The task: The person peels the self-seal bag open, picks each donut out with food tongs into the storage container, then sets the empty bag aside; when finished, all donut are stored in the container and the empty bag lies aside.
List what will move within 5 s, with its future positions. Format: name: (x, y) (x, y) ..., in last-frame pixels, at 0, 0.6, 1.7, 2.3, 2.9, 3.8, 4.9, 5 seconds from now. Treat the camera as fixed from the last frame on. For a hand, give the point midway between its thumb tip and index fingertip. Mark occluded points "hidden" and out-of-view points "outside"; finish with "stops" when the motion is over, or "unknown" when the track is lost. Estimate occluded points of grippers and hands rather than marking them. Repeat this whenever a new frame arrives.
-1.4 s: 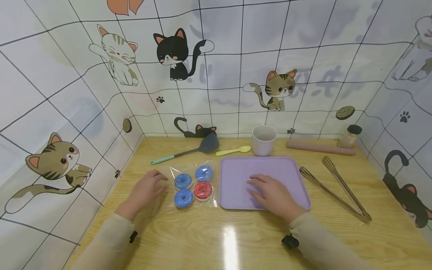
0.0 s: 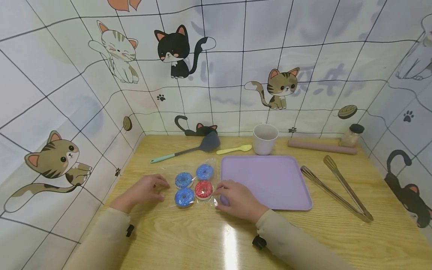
right hand: (217, 202) (215, 203) (219, 199) (225, 199) (220, 190) (216, 190) (230, 194) (230, 193)

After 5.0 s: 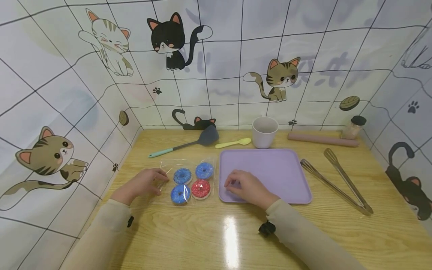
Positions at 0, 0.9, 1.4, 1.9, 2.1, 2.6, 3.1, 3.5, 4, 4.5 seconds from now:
right hand: (228, 188) (215, 175) (216, 176) (219, 176) (221, 176) (227, 177) (229, 178) (226, 171) (218, 170) (226, 170)

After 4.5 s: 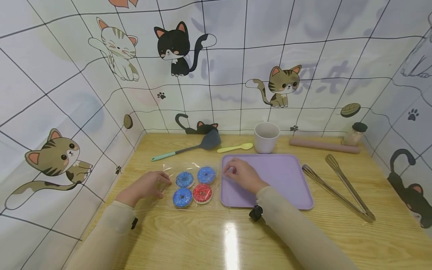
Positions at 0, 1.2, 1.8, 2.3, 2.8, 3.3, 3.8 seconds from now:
left hand: (170, 190) (179, 176) (202, 178) (208, 178) (208, 179) (207, 177) (205, 175)
right hand: (228, 174) (226, 187) (226, 189) stops

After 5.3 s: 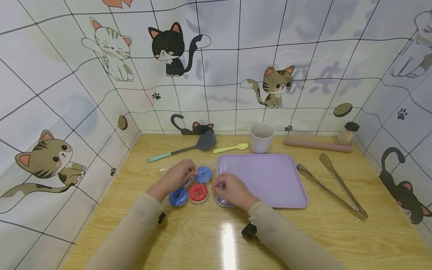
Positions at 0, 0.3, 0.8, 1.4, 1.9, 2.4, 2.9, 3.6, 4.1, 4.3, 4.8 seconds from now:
right hand: (215, 190) (216, 188) (211, 189) (213, 190) (215, 194) (215, 193) (215, 192) (244, 190) (290, 187) (310, 184) (336, 181)

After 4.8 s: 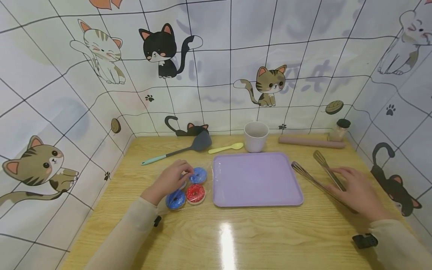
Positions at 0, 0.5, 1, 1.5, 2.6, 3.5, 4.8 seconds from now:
metal food tongs: (331, 185) (330, 184) (328, 179) (296, 179) (242, 179) (233, 176) (261, 177)
light blue frosted donut: (198, 175) (198, 175) (198, 175) (198, 175) (198, 175) (198, 175) (226, 170)
right hand: (330, 177) (332, 184) (333, 181) (304, 183) (245, 181) (236, 176) (269, 180)

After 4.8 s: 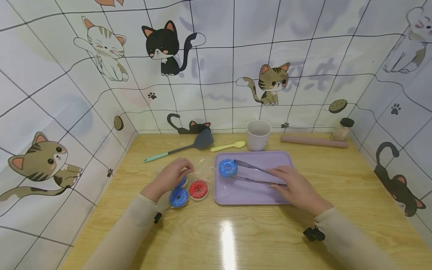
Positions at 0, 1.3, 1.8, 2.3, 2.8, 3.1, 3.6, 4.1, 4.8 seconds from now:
metal food tongs: (263, 175) (307, 176) (301, 173) (273, 172) (248, 175) (242, 178) (231, 183) (229, 183) (247, 178)
light blue frosted donut: (227, 168) (270, 163) stops
red frosted donut: (198, 189) (198, 189) (198, 189) (198, 189) (198, 189) (198, 189) (198, 189) (197, 189) (213, 180)
right hand: (271, 178) (315, 181) (308, 178) (280, 176) (254, 176) (248, 178) (239, 182) (237, 183) (254, 179)

